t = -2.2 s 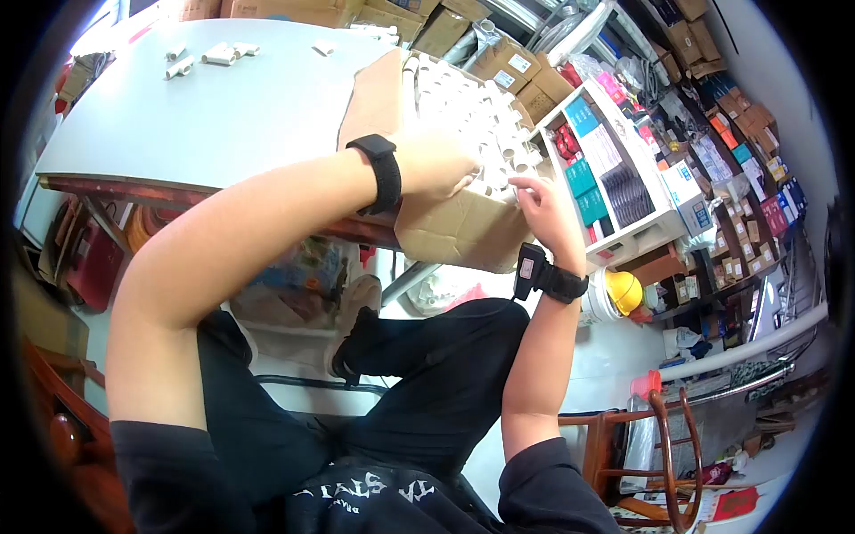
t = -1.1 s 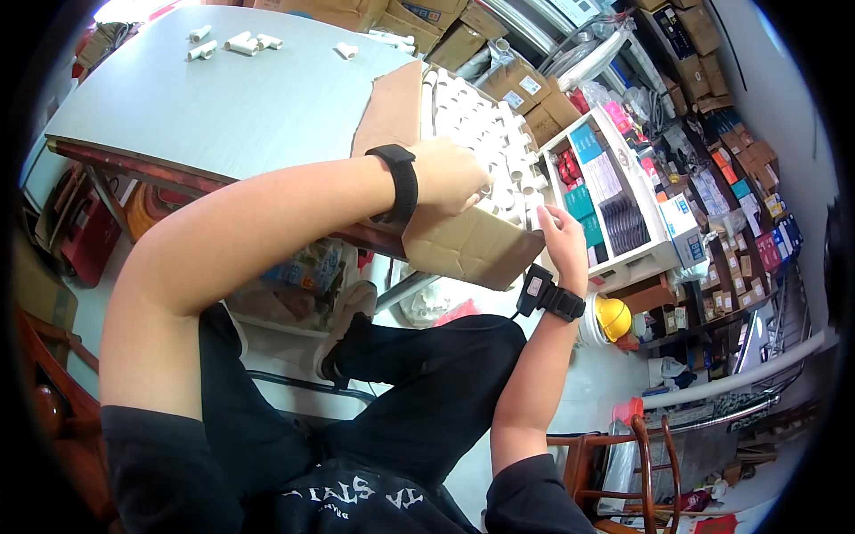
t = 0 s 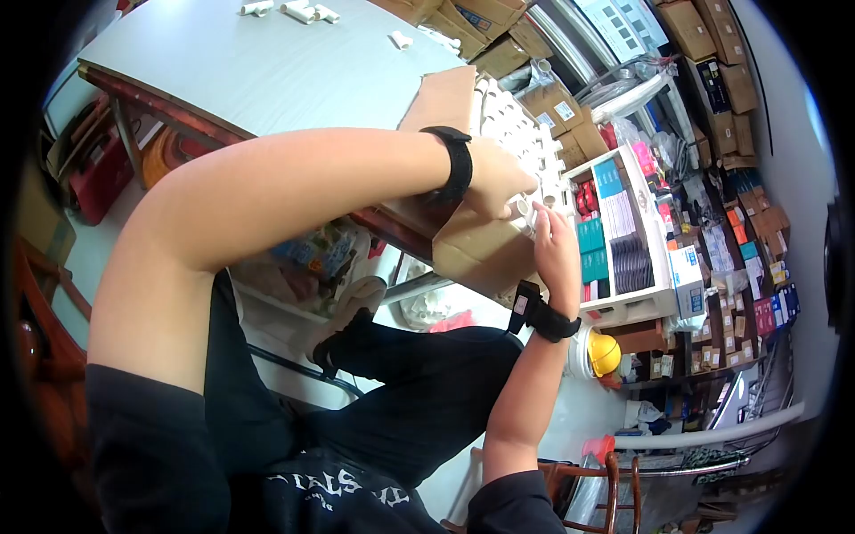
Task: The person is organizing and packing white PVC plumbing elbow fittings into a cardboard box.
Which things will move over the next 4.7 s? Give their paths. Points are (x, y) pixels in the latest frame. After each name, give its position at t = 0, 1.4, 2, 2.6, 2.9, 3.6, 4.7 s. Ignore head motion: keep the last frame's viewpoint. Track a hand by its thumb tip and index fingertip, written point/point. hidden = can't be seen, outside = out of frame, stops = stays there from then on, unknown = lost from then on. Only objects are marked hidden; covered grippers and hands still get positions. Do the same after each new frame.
left hand: (506, 212)/(519, 193) (483, 183)/(489, 179) (448, 88)/(449, 88) (346, 31)/(341, 31) (288, 26)/(282, 25) (265, 7)/outside (249, 19)/(251, 4)
right hand: (544, 212)/(537, 204) (523, 206)/(528, 201) (517, 208)/(524, 202) (521, 208)/(526, 202) (524, 207)/(528, 202) (527, 202)/(529, 197) (548, 188)/(542, 185)

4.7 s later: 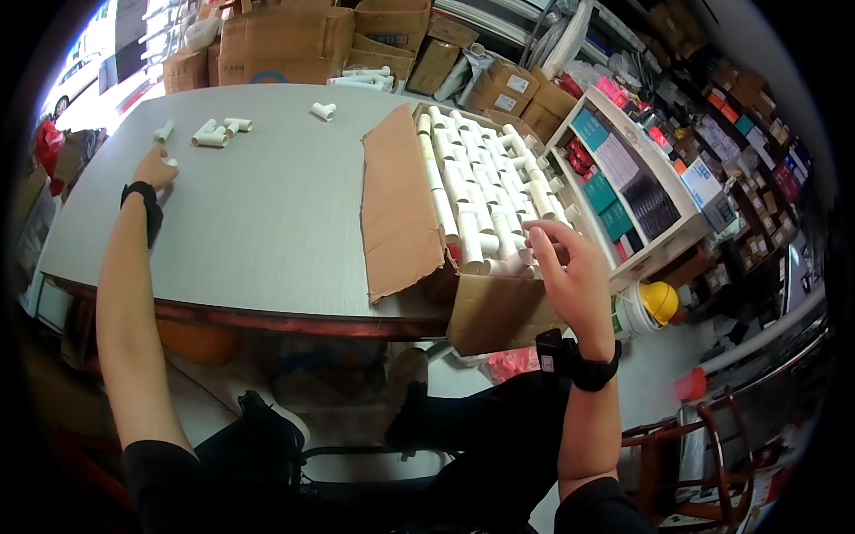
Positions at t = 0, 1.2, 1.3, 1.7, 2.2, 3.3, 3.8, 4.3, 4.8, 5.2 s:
white PVC tee fitting: (170, 163) (466, 251) (485, 235) (464, 244) (469, 239) (463, 245) (463, 238) (465, 252) hidden hidden
left hand: (169, 170)/(163, 152) (474, 293)/(516, 237) (470, 294)/(512, 229) (451, 296)/(483, 238) (446, 278)/(456, 259) (454, 290)/(471, 251) (462, 272)/(466, 237) (451, 271)/(464, 228) (455, 276)/(451, 243) (452, 269)/(456, 232)
right hand: (538, 235)/(532, 228) (499, 270)/(488, 248) (508, 254)/(511, 238) (494, 257)/(515, 246) (494, 253)/(512, 242) (480, 269)/(487, 259) (487, 269)/(490, 263) (488, 256)/(488, 244) (475, 236)/(465, 230) (490, 175)/(463, 183)

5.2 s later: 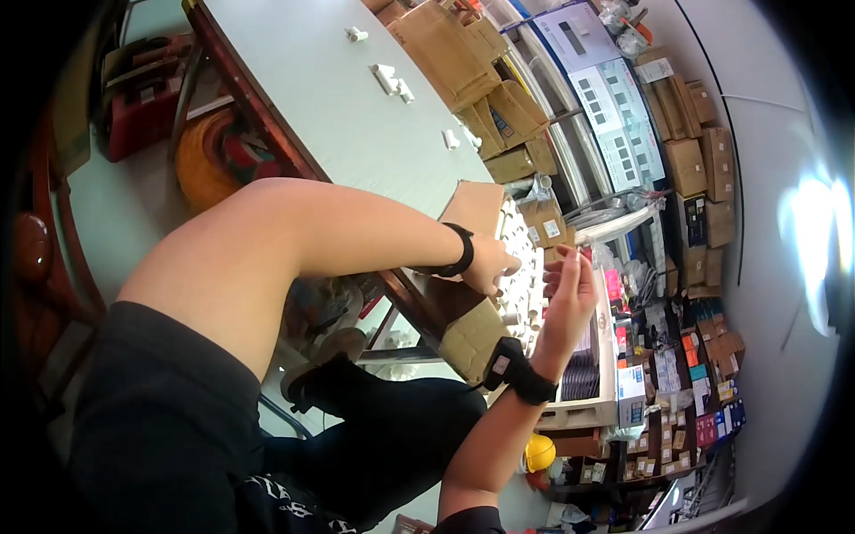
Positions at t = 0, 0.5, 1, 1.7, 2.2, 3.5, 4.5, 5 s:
white PVC tee fitting: (382, 80) (382, 80) (382, 80) hidden hidden (546, 276) (508, 288) (511, 297)
left hand: (491, 289)/(504, 274) (490, 293)/(503, 275) (483, 248)/(480, 220) (388, 83)/(380, 85) (382, 83)/(373, 85) (384, 147)/(376, 146) (380, 155)/(373, 151) (386, 161)/(378, 157)
right hand: (574, 253)/(558, 249) (578, 208)/(560, 204) (522, 114)/(510, 121) (393, 84)/(398, 81) (385, 91)/(390, 89) (540, 282)/(540, 271) (513, 299)/(517, 293) (515, 302)/(517, 294)

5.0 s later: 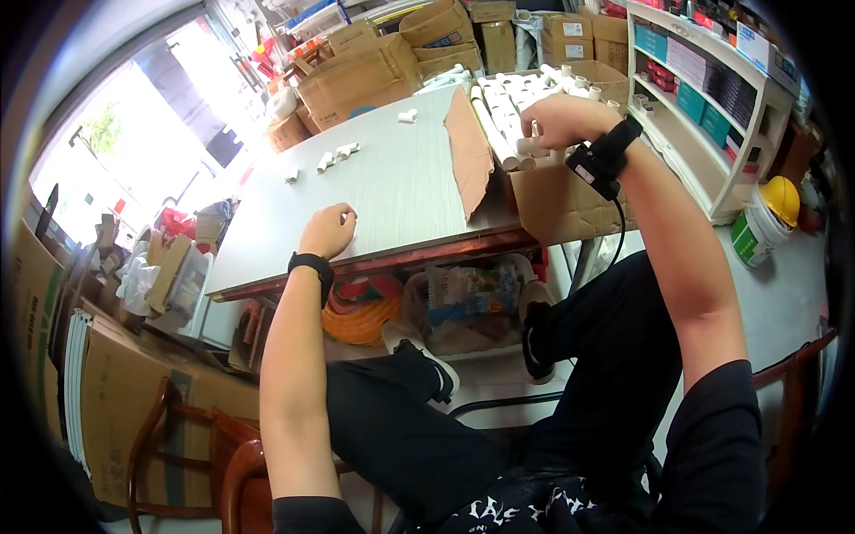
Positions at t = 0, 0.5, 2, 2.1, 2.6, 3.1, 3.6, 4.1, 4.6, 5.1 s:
white PVC tee fitting: (325, 162) (325, 162) (325, 162) (325, 162) (325, 162) (332, 169) (341, 120) (437, 60) (583, 129) (577, 144)
left hand: (351, 217)/(352, 218) (355, 219)/(355, 219) (302, 177)/(296, 174) (307, 168)/(296, 162) (327, 169)/(322, 168) (327, 173)/(321, 168) (335, 123)/(330, 118) (428, 83)/(413, 59) (505, 137)/(512, 128) (518, 157)/(523, 149)
right hand: (531, 147)/(533, 135) (539, 149)/(531, 136) (385, 180)/(393, 182) (384, 177)/(390, 180) (383, 198)/(395, 198) (388, 192)/(401, 190) (376, 149)/(381, 130) (438, 64)/(451, 45) (568, 117)/(577, 109) (563, 135)/(572, 129)

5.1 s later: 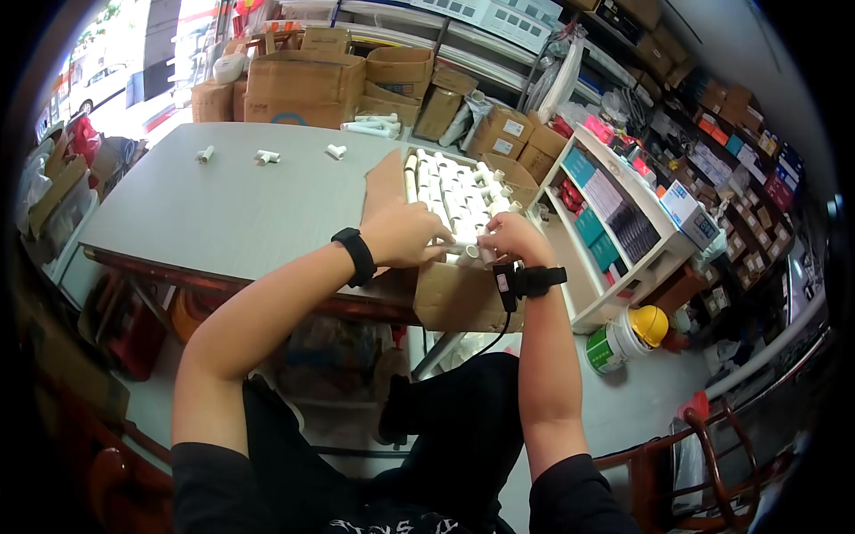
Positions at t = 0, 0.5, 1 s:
left hand: (441, 251)/(445, 245) (439, 247)/(444, 243) (453, 243)/(462, 232)
right hand: (481, 241)/(488, 237) (482, 238)/(483, 242) (507, 167)/(505, 166)

